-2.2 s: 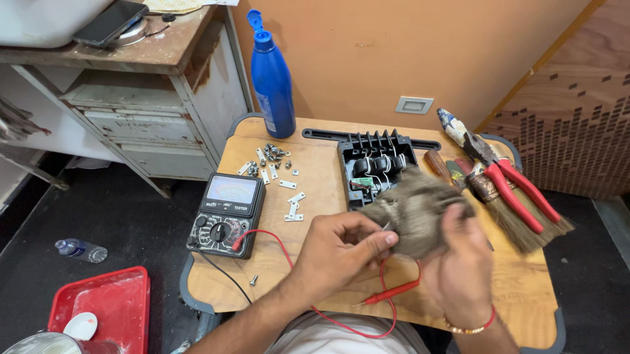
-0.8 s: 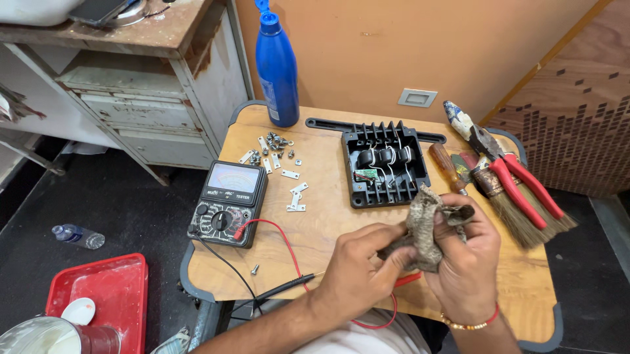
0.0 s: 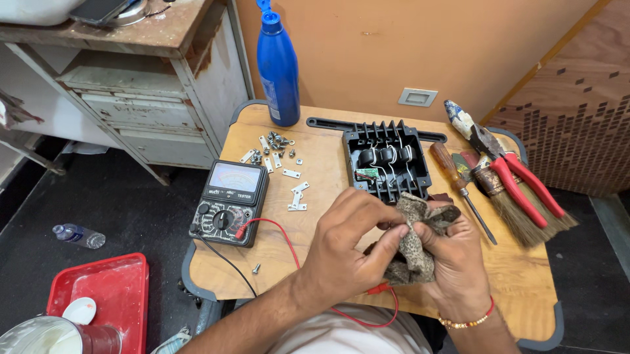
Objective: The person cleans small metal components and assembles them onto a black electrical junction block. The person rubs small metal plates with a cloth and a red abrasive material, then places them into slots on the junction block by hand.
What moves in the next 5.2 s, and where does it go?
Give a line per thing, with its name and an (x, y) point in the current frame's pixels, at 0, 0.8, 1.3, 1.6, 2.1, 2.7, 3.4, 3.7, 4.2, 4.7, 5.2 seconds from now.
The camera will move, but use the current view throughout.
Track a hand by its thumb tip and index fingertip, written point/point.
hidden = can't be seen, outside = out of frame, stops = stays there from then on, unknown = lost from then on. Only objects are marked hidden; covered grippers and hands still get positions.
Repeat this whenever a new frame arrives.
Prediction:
grey-brown cloth rag: (415, 241) (423, 238) (504, 256) (511, 267) (494, 277) stops
small metal plate with holes: hidden hidden (384, 204) (380, 210) (371, 215) (377, 209) (391, 213) (392, 217) (398, 223) (394, 227) (395, 227)
red sandpaper piece: hidden hidden (444, 214) (444, 214) (439, 203) (449, 209) (401, 224) (395, 235) (406, 225) (399, 241) (392, 238)
left hand: (401, 231)/(396, 222) (402, 232)/(397, 213) (368, 207)/(367, 210) (361, 206)/(369, 212) (355, 209)/(360, 212) (361, 203)/(365, 207) (384, 218)/(383, 217) (384, 219)/(378, 217) (385, 233)/(380, 233) (387, 234)/(384, 234) (383, 223)/(381, 225)
right hand: (419, 224)/(421, 209) (412, 232)/(421, 180) (509, 223)/(513, 207) (423, 280)/(436, 246) (435, 212)/(454, 202) (469, 208)/(441, 193) (408, 213)/(420, 199) (409, 221)/(412, 209) (417, 209)/(420, 201) (413, 219)/(416, 215) (403, 212)/(403, 202)

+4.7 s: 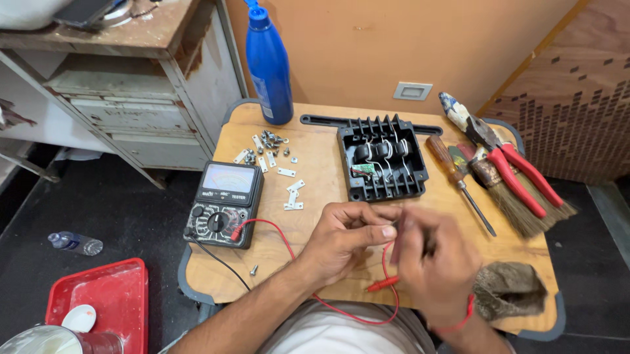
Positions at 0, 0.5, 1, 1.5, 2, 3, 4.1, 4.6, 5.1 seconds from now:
small metal plate with holes: (394, 225) (394, 225) (395, 226) (396, 226) (399, 216) (383, 204) (383, 198) (398, 221) (398, 225)
red sandpaper piece: (399, 239) (392, 236) (393, 229) (408, 210) (459, 188) (430, 208) (398, 222) (408, 198) (410, 198)
left hand: (386, 233)/(383, 233) (382, 221)/(380, 223) (384, 224)/(386, 224) (387, 233)/(389, 232) (380, 222)/(382, 221) (362, 202)/(362, 203) (367, 203)/(364, 203) (391, 229)/(389, 228) (396, 235)/(392, 234)
right hand: (412, 217)/(415, 212) (402, 210)/(401, 200) (407, 205)/(409, 194) (419, 194)/(420, 186) (475, 169)/(466, 160) (445, 198)/(432, 176) (405, 225)/(415, 199) (413, 206)/(426, 188) (416, 214)/(427, 200)

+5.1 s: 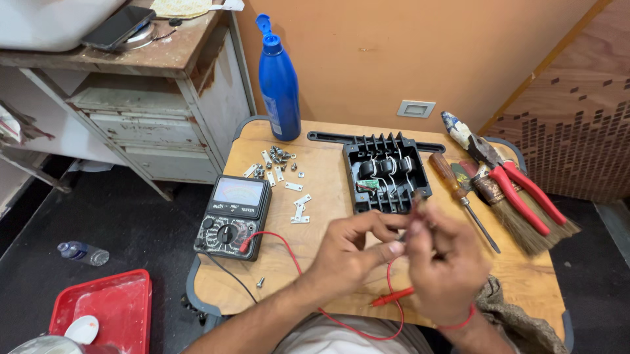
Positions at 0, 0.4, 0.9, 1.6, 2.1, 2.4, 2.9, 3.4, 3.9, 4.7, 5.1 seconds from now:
grey-brown cloth rag: (512, 317) (512, 317) (512, 317) (512, 317) (512, 317) (512, 317) (512, 317) (512, 317) (512, 317) (460, 256) (463, 246)
small metal plate with holes: (402, 237) (395, 226) (396, 223) (397, 218) (395, 222) (395, 219) (396, 223) (398, 222) (397, 218) hidden hidden
red sandpaper piece: (413, 211) (404, 225) (409, 223) (393, 252) (393, 252) (390, 255) (394, 252) (412, 209) (488, 198) (489, 243) (515, 257)
left hand: (400, 248)/(396, 246) (391, 235)/(388, 233) (397, 244)/(397, 239) (388, 230)/(384, 234) (387, 232)/(384, 235) (387, 229)/(385, 232) (386, 233)/(379, 231) (389, 229)/(384, 230) (379, 220)/(376, 224) (438, 304)/(448, 287) (425, 289)/(438, 272)
right hand: (419, 227)/(430, 213) (409, 236)/(424, 223) (416, 225)/(423, 211) (401, 238)/(406, 225) (398, 248)/(405, 233) (396, 249)/(401, 238) (403, 239)/(405, 226) (421, 206)/(423, 195) (483, 190)/(467, 181) (492, 238)/(494, 225) (461, 269)/(465, 262)

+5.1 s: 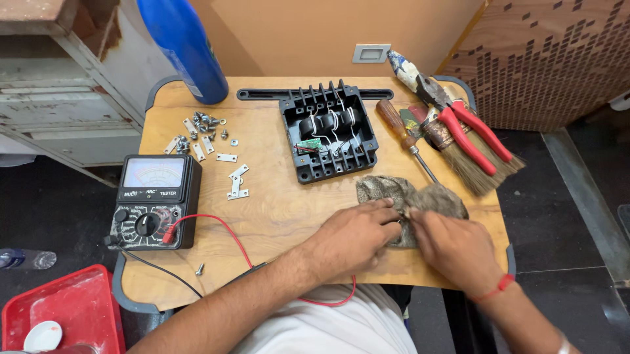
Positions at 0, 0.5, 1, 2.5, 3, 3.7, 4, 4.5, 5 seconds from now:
grey-brown cloth rag: (411, 204) (417, 218) (409, 223) (373, 202) (380, 197) (371, 211) (370, 227) (373, 249) (430, 226)
small metal plate with holes: hidden hidden (384, 226) hidden hidden hidden hidden hidden (332, 185)
red sandpaper piece: (459, 211) (490, 222) (440, 183) (396, 157) stops
left hand: (378, 251)/(390, 232) (380, 240)/(381, 232) (379, 245)/(367, 237) (380, 230)/(377, 213) (354, 223)/(323, 228) (363, 201)/(349, 203) (360, 208)/(357, 211) (353, 229)/(350, 240) (314, 184)/(329, 197)
right hand: (413, 226)/(416, 218) (498, 207)/(483, 199) (445, 167)/(429, 163) (387, 187)/(393, 193) (385, 188)/(383, 180) (387, 201)/(362, 180) (367, 220)/(358, 194) (372, 245)/(363, 237) (411, 240)/(443, 202)

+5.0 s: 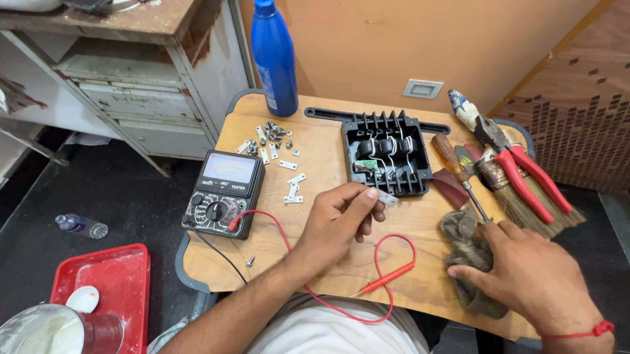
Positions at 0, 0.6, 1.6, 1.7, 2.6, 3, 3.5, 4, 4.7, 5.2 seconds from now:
grey-brown cloth rag: (471, 258) (445, 269) stops
small metal plate with holes: (387, 198) (409, 218) (408, 202) (407, 200) (400, 192) (398, 189) (399, 188) (400, 188) (398, 185) (399, 169)
left hand: (371, 194)/(381, 209) (396, 215)/(403, 218) (374, 169)/(399, 166) (375, 171)/(396, 170) (382, 167)/(384, 166) (380, 166)/(386, 161) (383, 166)/(386, 160) (384, 166)/(387, 159) (383, 165)/(387, 159) (377, 167)/(387, 164)
right hand: (451, 266)/(489, 235) (418, 229)/(426, 225) (417, 210)/(417, 221) (414, 205)/(415, 217) (407, 194)/(403, 207) (402, 191)/(400, 208) (403, 190)/(398, 205) (405, 191)/(399, 200) (403, 187)/(410, 197) (399, 192)/(403, 167)

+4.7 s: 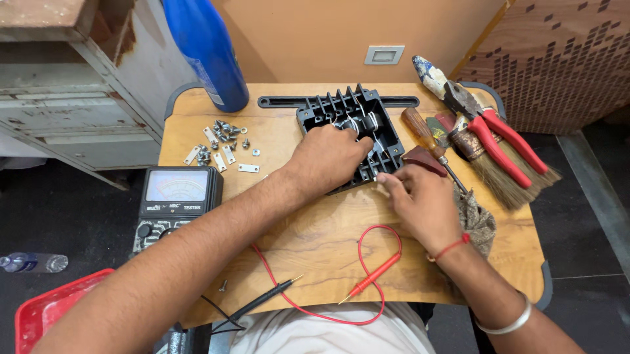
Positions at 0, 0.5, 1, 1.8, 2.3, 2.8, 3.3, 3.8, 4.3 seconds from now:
small metal plate with holes: (376, 174) (374, 160) (378, 158) (373, 155) hidden hidden hidden hidden hidden
left hand: (356, 155)/(360, 147) (351, 158)/(361, 153) (358, 167)/(352, 160) (345, 163)/(346, 158) (358, 165)/(356, 157) (369, 161)/(366, 155) (370, 162)/(365, 160) (355, 164)/(372, 94) (352, 156)/(360, 111)
right hand: (381, 177)/(390, 185) (378, 185)/(379, 157) (379, 187)/(378, 165) (372, 180)/(372, 162) stops

